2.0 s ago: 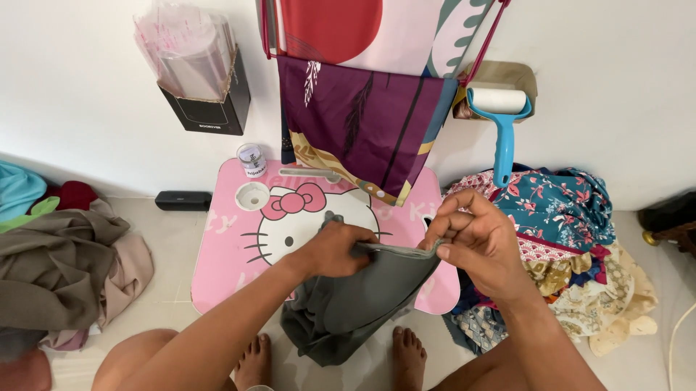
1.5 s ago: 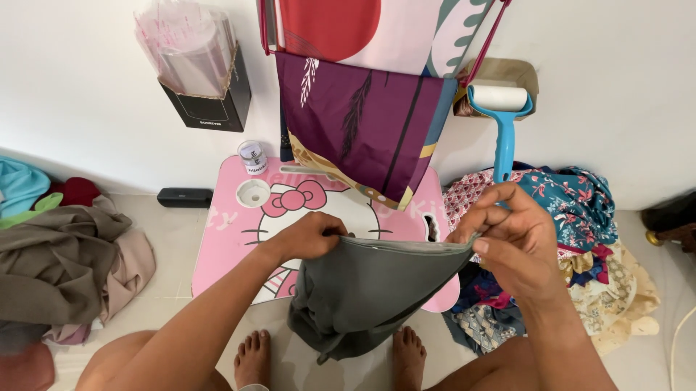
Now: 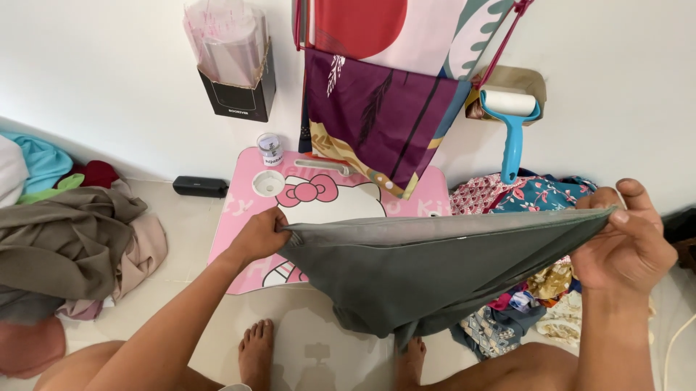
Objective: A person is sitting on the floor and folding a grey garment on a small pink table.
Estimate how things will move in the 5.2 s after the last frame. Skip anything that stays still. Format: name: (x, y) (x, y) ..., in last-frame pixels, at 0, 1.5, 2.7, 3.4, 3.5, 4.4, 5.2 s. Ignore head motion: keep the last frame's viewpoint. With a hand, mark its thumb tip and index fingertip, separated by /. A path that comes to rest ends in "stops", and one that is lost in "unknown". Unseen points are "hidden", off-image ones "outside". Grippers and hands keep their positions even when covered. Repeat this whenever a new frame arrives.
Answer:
grey garment: (419, 274) (359, 278) (356, 272) (361, 286) (361, 319) (373, 281) (361, 293)
left hand: (285, 234)/(284, 229) (175, 189)/(187, 179) (168, 185)/(181, 185) (27, 389)/(34, 218) (24, 277)/(13, 221) (168, 215)/(164, 210) (133, 231)/(133, 220)
right hand: (617, 217)/(623, 192) (576, 204)/(588, 203) (573, 194)/(585, 195) outside outside (641, 235)/(654, 229) (628, 243)/(639, 237)

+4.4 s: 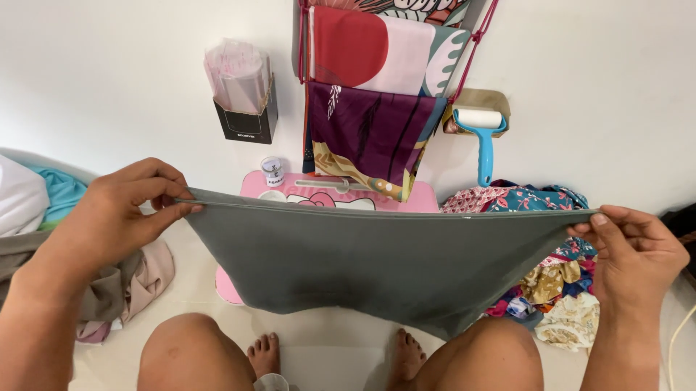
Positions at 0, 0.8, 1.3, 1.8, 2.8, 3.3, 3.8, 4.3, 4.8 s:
grey garment: (368, 263) (358, 273) (353, 277) (351, 275) (348, 251) (342, 260) (340, 241) (337, 251) (337, 251)
left hand: (192, 210)/(188, 207) (164, 223)/(164, 213) (141, 218)/(144, 205) (143, 218)/(144, 174) (215, 189)/(211, 188) (247, 212)/(244, 211) (254, 187)/(253, 183) (247, 214)/(246, 204) (250, 201)/(253, 192)
right hand: (594, 214)/(604, 208) (585, 222)/(593, 216) (584, 222)/(592, 216) (583, 230)/(582, 221) (512, 209)/(514, 209) (443, 226)/(443, 224) (439, 200)/(438, 198) (437, 220)/(437, 217) (441, 211)/(441, 207)

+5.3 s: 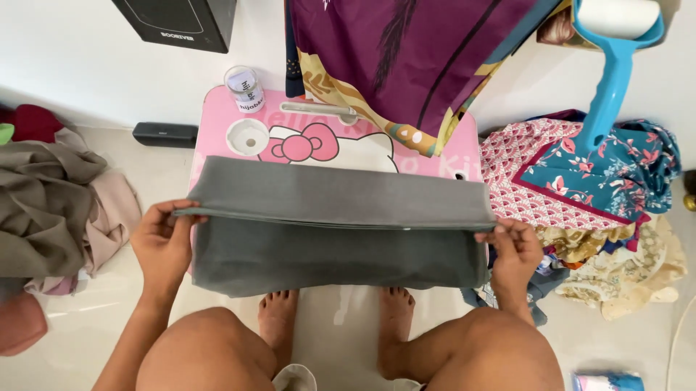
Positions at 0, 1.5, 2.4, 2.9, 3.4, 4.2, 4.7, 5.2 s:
left hand: (189, 208)/(189, 205) (262, 190)/(244, 158) (218, 224)/(218, 215) (208, 211)/(213, 205) (196, 203)/(205, 197) (187, 224)/(194, 224) (190, 234)/(197, 224) (327, 240)/(327, 230)
right hand: (501, 227)/(502, 222) (428, 195)/(436, 167) (460, 229)/(459, 218) (468, 221)/(463, 215) (477, 212)/(472, 206) (486, 233)/(479, 228) (475, 236)/(465, 233) (366, 238)/(367, 230)

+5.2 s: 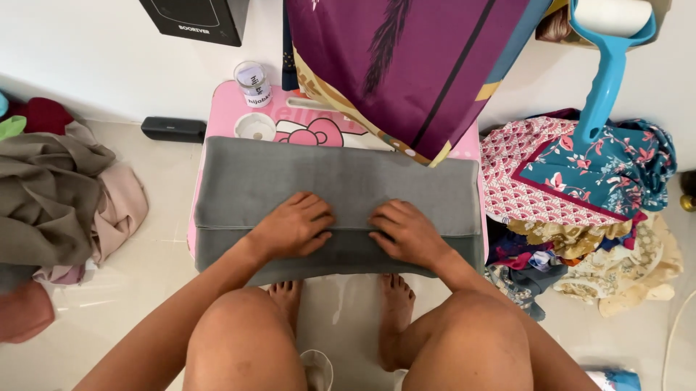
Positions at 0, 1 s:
left hand: (331, 234)/(331, 223) (258, 178)/(229, 147)
right hand: (369, 232)/(370, 224) (433, 180)/(455, 155)

